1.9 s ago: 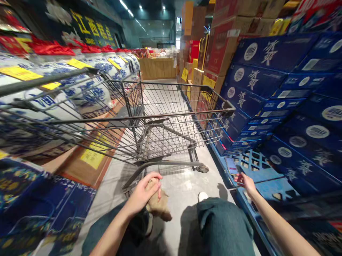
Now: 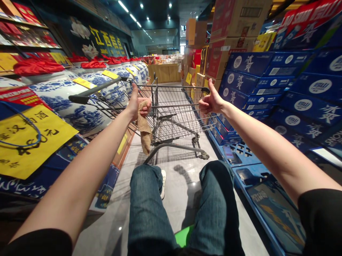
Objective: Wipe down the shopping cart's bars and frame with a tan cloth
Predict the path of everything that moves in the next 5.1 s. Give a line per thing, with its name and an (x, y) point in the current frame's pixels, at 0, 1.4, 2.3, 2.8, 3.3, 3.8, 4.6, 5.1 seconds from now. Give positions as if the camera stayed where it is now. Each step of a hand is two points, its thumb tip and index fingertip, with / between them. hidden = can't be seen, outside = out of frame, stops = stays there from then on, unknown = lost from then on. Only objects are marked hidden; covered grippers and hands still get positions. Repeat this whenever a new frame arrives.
tan cloth: (144, 128) (201, 98) (190, 105) (202, 104) (203, 104) (182, 106) (193, 106) (188, 106)
left hand: (132, 85)/(147, 104) (153, 111)/(153, 104) (154, 117)/(152, 108) stops
right hand: (209, 79)/(207, 102) (205, 102)/(203, 96) (185, 113)/(187, 106) (201, 111)/(202, 105) (205, 105)/(205, 105) (183, 108)/(183, 107) (195, 108)/(195, 107) (186, 110)/(188, 108)

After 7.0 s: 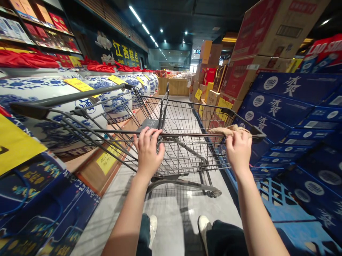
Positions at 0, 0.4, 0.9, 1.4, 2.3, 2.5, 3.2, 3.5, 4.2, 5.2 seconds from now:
tan cloth: (226, 132) (223, 133) (213, 133) (209, 132) (201, 136) (197, 138) (198, 136) (199, 131) (204, 130) (189, 134)
right hand: (228, 137)/(227, 134) (227, 138)/(226, 134) (214, 140)/(214, 134) (212, 137)/(210, 134) (208, 128)/(206, 127) (204, 128)/(202, 128) (205, 133)/(203, 129) (200, 135)/(200, 131) (207, 136)/(205, 132) (195, 134)/(194, 129)

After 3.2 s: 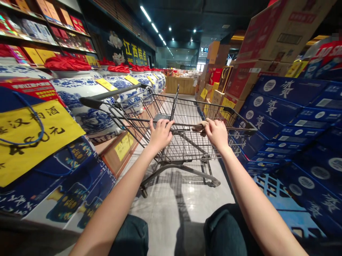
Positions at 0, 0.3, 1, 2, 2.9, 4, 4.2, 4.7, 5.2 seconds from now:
tan cloth: (200, 128) (202, 123) (205, 123) (193, 125) (212, 126) (208, 127) (231, 125) (220, 129) (210, 128)
right hand: (206, 125)/(205, 123) (202, 127)/(203, 124) (208, 127)/(207, 126) (198, 126)/(198, 122) (218, 126)/(217, 122) (214, 129)/(213, 124) (238, 128)/(238, 122) (229, 130)/(227, 125) (214, 131)/(213, 127)

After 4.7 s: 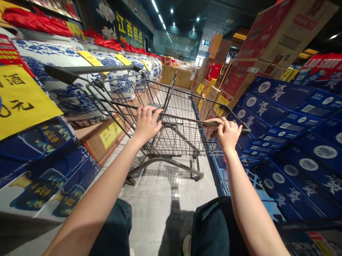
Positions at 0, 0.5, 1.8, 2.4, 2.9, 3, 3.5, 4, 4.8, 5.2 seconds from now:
tan cloth: (214, 124) (204, 122) (207, 124) (201, 129) (208, 125) (216, 126) (202, 125) (197, 120) (224, 127) (211, 129)
right hand: (222, 126)/(221, 121) (208, 125)/(207, 122) (213, 117)/(210, 120) (205, 117)/(205, 125) (218, 119)/(214, 123) (226, 120)/(221, 124) (213, 118)/(208, 121) (203, 122)/(203, 118) (238, 125)/(233, 124) (221, 122)/(218, 126)

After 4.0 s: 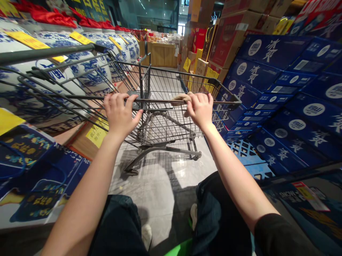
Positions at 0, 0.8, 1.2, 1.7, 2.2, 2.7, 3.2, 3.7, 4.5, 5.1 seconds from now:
tan cloth: (182, 101) (213, 104) (199, 108) (204, 105) (206, 104) (194, 104) (184, 107) (211, 104) (216, 104) (215, 103)
right hand: (189, 102)/(188, 97) (227, 98)/(222, 98) (209, 98)/(206, 103) (210, 101)/(208, 103) (211, 102)/(209, 100) (199, 102)/(198, 101) (190, 104)/(190, 99) (219, 101)/(216, 99) (220, 104)/(219, 100) (222, 108)/(219, 100)

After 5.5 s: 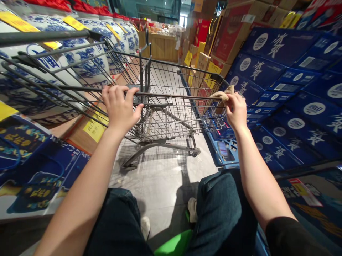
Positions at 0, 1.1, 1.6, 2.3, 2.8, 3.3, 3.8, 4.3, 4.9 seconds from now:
tan cloth: (222, 97) (205, 99) (206, 99) (218, 99) (229, 100) (210, 98) (197, 95) (187, 92) (185, 91)
left hand: (145, 108)/(141, 91) (144, 108)/(142, 91) (144, 107)/(142, 92) (144, 108)/(142, 91) (146, 108)/(142, 91) (149, 110)/(141, 89) (151, 113)/(141, 88) (152, 112)/(141, 89) (151, 109)/(141, 90)
right hand: (228, 104)/(225, 97) (210, 101)/(209, 91) (208, 101)/(207, 92) (220, 100)/(218, 95) (235, 97)/(230, 96) (218, 98)/(214, 96) (203, 102)/(200, 95) (189, 106)/(187, 93) (188, 106)/(186, 94)

